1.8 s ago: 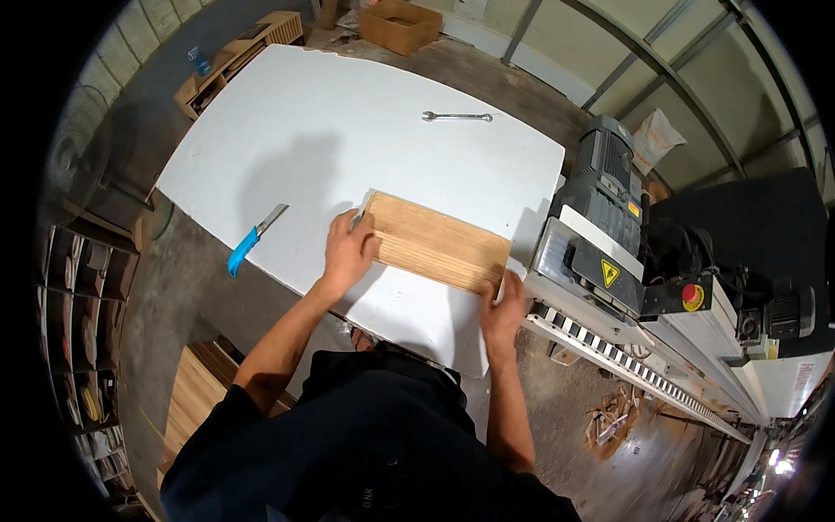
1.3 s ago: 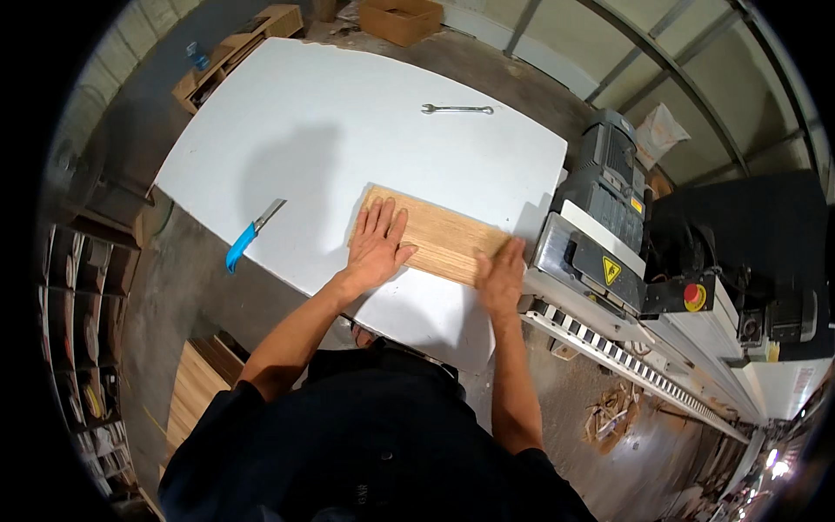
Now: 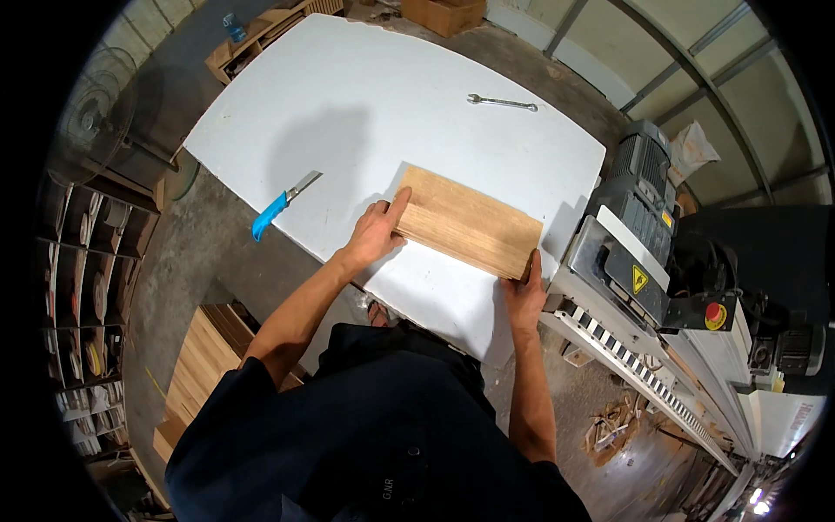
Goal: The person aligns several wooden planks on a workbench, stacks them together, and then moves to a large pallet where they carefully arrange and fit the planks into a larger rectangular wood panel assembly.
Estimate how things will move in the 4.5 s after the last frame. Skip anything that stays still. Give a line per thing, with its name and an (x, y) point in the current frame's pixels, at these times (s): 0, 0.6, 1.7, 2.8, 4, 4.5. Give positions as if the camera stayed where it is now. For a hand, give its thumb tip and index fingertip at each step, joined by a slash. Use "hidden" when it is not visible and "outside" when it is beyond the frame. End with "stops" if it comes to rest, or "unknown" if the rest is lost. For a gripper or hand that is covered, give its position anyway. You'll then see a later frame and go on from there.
light wooden plank: hidden (664, 334) (600, 253) (464, 229) hidden hidden
left hand: (400, 238)/(407, 190) (395, 237)/(404, 193) (463, 250)/(462, 220) (431, 228)/(431, 199) (402, 220)/(398, 188) (403, 227)/(385, 176)
right hand: (509, 280)/(539, 251) (508, 278)/(540, 254) (579, 254)/(562, 255) (481, 262)/(488, 251) (515, 258)/(545, 233) (505, 266)/(537, 240)

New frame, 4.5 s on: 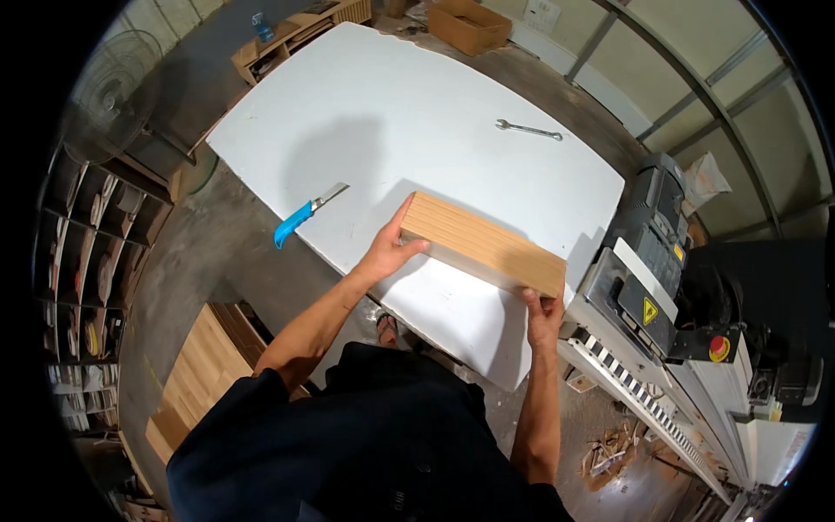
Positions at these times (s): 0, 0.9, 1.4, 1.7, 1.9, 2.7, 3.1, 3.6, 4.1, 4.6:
stack of light wooden planks: (484, 247) (472, 256) (475, 253) (462, 269) (426, 335) (341, 512) (296, 507) (272, 497) stops
left hand: (429, 247)/(414, 195) (407, 257)/(404, 211) (406, 256)/(412, 209) (415, 300)/(395, 253) (388, 377)/(353, 342) outside outside (283, 517)/(285, 512) stops
right hand: (524, 292)/(555, 268) (521, 301)/(540, 280) (533, 291)/(544, 278) (547, 280)/(556, 274) (511, 312)/(513, 290) (310, 492)/(303, 480) (266, 490)/(265, 481) (248, 476)/(248, 472) (250, 474)/(250, 464) (240, 465)/(244, 462)

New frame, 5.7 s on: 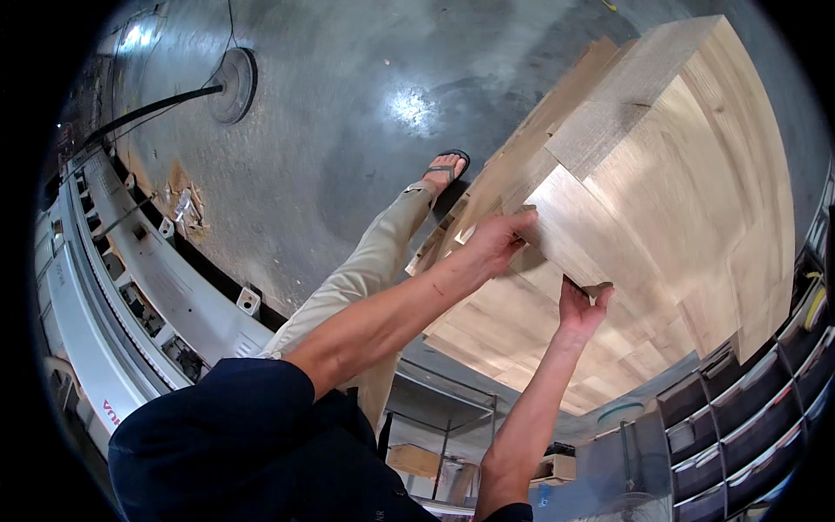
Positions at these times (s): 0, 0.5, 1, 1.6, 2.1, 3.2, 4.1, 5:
stack of light wooden planks: (569, 232) (588, 239) (588, 239) (588, 236) (575, 235) (574, 232) (581, 245) (576, 248)
left hand: (532, 216)/(531, 211) (559, 209)/(543, 180) (560, 208)/(538, 194) (566, 209)/(547, 180) (561, 192)/(549, 169) (560, 179)/(556, 169) (587, 105)/(577, 100) (561, 149)/(555, 129)
right hand: (615, 287)/(597, 269) (637, 282)/(626, 281) (641, 278)/(630, 275) (644, 273)/(633, 271) (636, 264)/(630, 261) (636, 260)/(633, 262) (640, 280)/(640, 283) (639, 284)/(634, 286)

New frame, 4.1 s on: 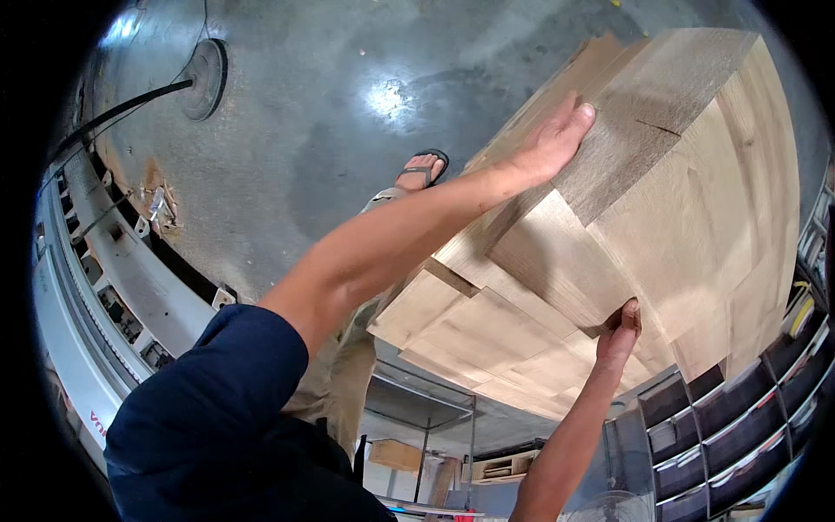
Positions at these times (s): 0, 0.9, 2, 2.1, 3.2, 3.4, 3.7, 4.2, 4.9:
stack of light wooden planks: (568, 261) (562, 266) (623, 246) (622, 246) (630, 252) (631, 248) (631, 242) (601, 258) (574, 268)
left hand: (592, 115)/(576, 105) (558, 170)/(551, 141) (674, 59)/(643, 41) (674, 62)/(643, 43) (712, 40)/(695, 48) (708, 41)/(691, 51) (680, 35)/(660, 46) (751, 104)/(741, 74) (767, 142)/(738, 111)
right hand: (629, 302)/(629, 305) (628, 308)/(623, 309) (650, 304)/(636, 274) (650, 303)/(636, 273) (642, 307)/(624, 278) (643, 305)/(625, 275) (643, 300)/(624, 268) (599, 294)/(586, 268) (584, 315)/(546, 282)

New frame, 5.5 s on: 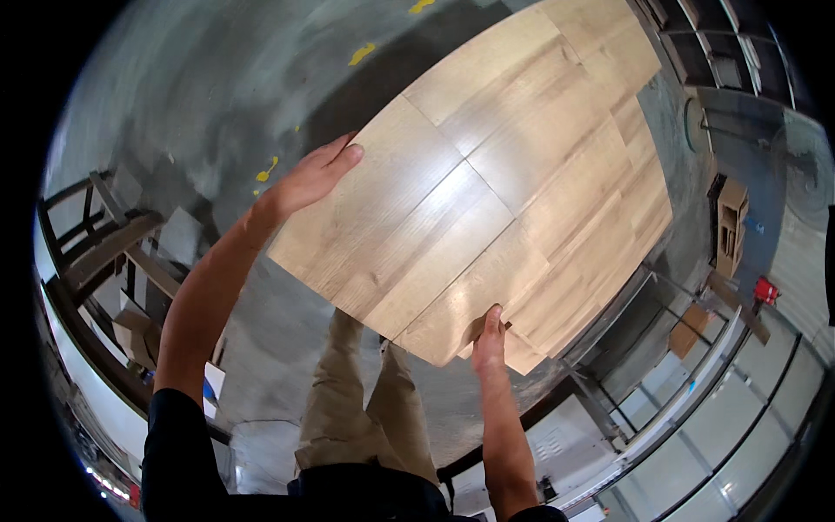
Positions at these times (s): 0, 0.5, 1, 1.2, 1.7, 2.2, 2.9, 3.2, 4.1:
stack of light wooden planks: (472, 298) (469, 291) (479, 289) (493, 300) (493, 300) (493, 300) (493, 300) (493, 300) hidden
light wooden plank: hidden hidden hidden hidden hidden (620, 473) (620, 473) (619, 468) (653, 442)
left hand: (359, 149)/(357, 138) (352, 144)/(349, 138) (461, 337)/(477, 303) (442, 406)/(452, 386) (478, 420)/(469, 416) (481, 364)/(473, 372) (626, 401)/(621, 399) (631, 419)/(627, 415) (653, 415)/(654, 410)
right hand: (500, 307)/(489, 308) (513, 284)/(496, 288) (501, 293)/(500, 283) (479, 360)/(470, 352) (461, 454)/(455, 456) (516, 458)/(513, 456) (607, 465)/(607, 458) (619, 460)/(619, 447) (627, 437)/(626, 435)

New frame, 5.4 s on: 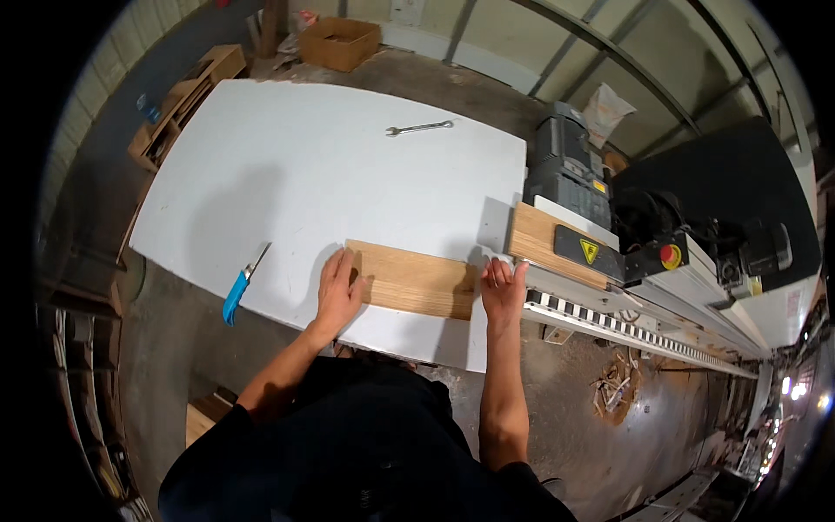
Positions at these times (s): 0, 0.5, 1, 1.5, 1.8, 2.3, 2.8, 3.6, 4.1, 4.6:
light wooden plank: (555, 245) (497, 258) (438, 256) (409, 263) (406, 270) (413, 281) stops
light wooden plank: hidden hidden hidden hidden hidden hidden hidden (564, 255) (547, 244) (454, 269)
left hand: (363, 280)/(351, 255) (429, 264)/(433, 254) (357, 252)/(365, 236) (326, 247)/(335, 226) (326, 249)/(334, 229) (356, 280)/(347, 248) (351, 297)/(350, 270) (361, 306)/(365, 279) (400, 307)/(403, 286) (390, 282)/(394, 276)
right hand: (525, 261)/(504, 258) (451, 280)/(448, 280) (500, 290)/(496, 287) (500, 267)/(502, 257) (504, 266)/(495, 270) (480, 305)/(490, 290) (470, 319)/(480, 298) (482, 307)/(498, 292) (527, 248)/(514, 247) (452, 295)/(448, 294)

